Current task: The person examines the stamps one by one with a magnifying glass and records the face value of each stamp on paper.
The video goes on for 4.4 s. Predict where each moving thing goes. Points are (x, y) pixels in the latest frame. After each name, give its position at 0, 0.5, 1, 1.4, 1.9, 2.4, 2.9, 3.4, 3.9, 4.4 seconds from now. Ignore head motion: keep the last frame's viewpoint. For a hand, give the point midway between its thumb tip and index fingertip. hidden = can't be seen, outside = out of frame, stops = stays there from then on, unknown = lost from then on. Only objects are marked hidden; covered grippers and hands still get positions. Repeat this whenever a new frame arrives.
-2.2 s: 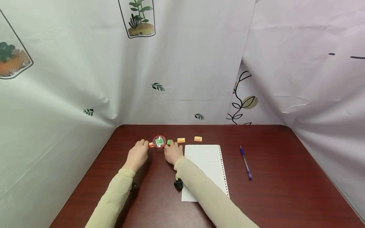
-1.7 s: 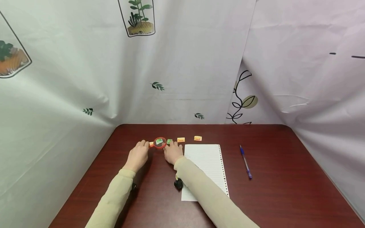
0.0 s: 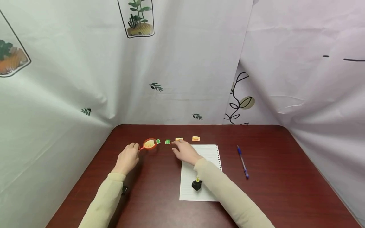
red magnifying glass: (148, 145) (149, 152) stops
blue ballpoint pen: (243, 162) (243, 162) (243, 162) (243, 162) (243, 162) (241, 163) (236, 163) (229, 160) (223, 154) (223, 146)
left hand: (134, 152) (134, 160) (136, 163) (140, 162) (162, 152) (177, 161) (180, 166) stops
right hand: (170, 147) (206, 140) (234, 141) (242, 147) (242, 151) (239, 153) stops

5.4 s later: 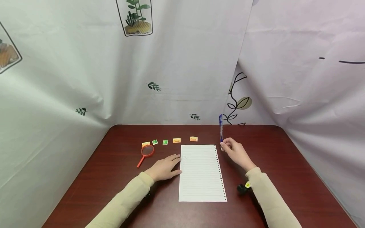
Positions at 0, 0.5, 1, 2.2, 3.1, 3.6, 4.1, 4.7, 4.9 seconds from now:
blue ballpoint pen: (221, 132) (219, 134) (217, 145) (205, 149) (205, 149) (206, 149) (206, 149) (208, 148) (206, 150)
right hand: (221, 145) (212, 148) (203, 151) (193, 155) stops

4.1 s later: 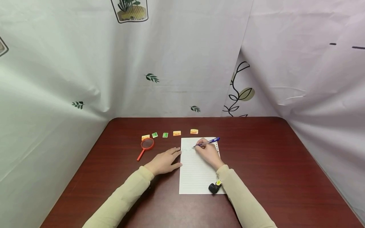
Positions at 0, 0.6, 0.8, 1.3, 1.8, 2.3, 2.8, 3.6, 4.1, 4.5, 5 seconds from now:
blue ballpoint pen: (206, 143) (209, 142) (206, 144) (207, 142) (206, 144) (208, 140) (218, 141) (247, 144) (235, 152) (237, 154) (233, 154)
right hand: (194, 147) (196, 147) (194, 148) (196, 149) (194, 150) (195, 146) (203, 144) (235, 141) (235, 144) stops

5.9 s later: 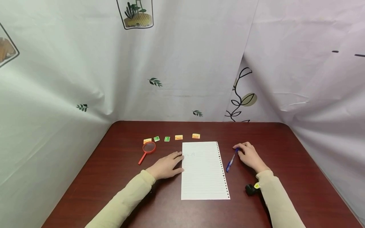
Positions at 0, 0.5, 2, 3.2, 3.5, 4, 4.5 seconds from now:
red magnifying glass: (148, 149) (148, 149) (148, 149) (152, 151) (154, 149) (158, 143) (161, 140)
left hand: (180, 165) (181, 165) (144, 158) (138, 161) (139, 158) (143, 152) (145, 149)
right hand: (235, 150) (235, 150) (238, 138) (186, 140) (177, 142) (168, 144) (168, 144)

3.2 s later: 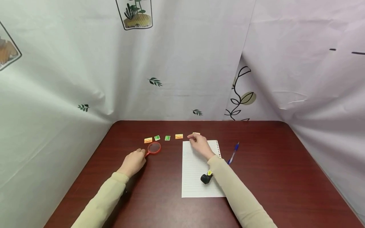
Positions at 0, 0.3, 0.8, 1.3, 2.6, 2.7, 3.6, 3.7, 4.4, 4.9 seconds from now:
red magnifying glass: (153, 149) (154, 148) (159, 142) (161, 139) (164, 141) (164, 141) (163, 141) (163, 141) (155, 147) (154, 148)
left hand: (139, 160) (140, 157) (144, 151) (146, 148) (148, 149) (148, 149) (146, 148) (146, 149) (138, 155) (138, 157)
right hand: (186, 139) (177, 141) (169, 143) (168, 143) (169, 144) (169, 144) (169, 144) (169, 143) (173, 144) (187, 139)

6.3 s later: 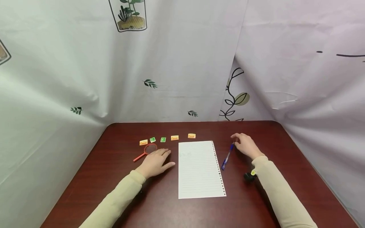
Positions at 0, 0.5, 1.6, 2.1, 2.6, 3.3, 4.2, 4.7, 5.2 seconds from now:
blue ballpoint pen: (228, 156) (228, 156) (223, 152) (222, 147) (221, 144) (220, 134) (222, 131) (223, 135) (217, 137)
left hand: (169, 159) (175, 165) (178, 164) stops
right hand: (232, 141) (233, 145) (234, 150) (234, 151) (234, 151) (230, 146) (221, 145) (213, 147) (205, 147)

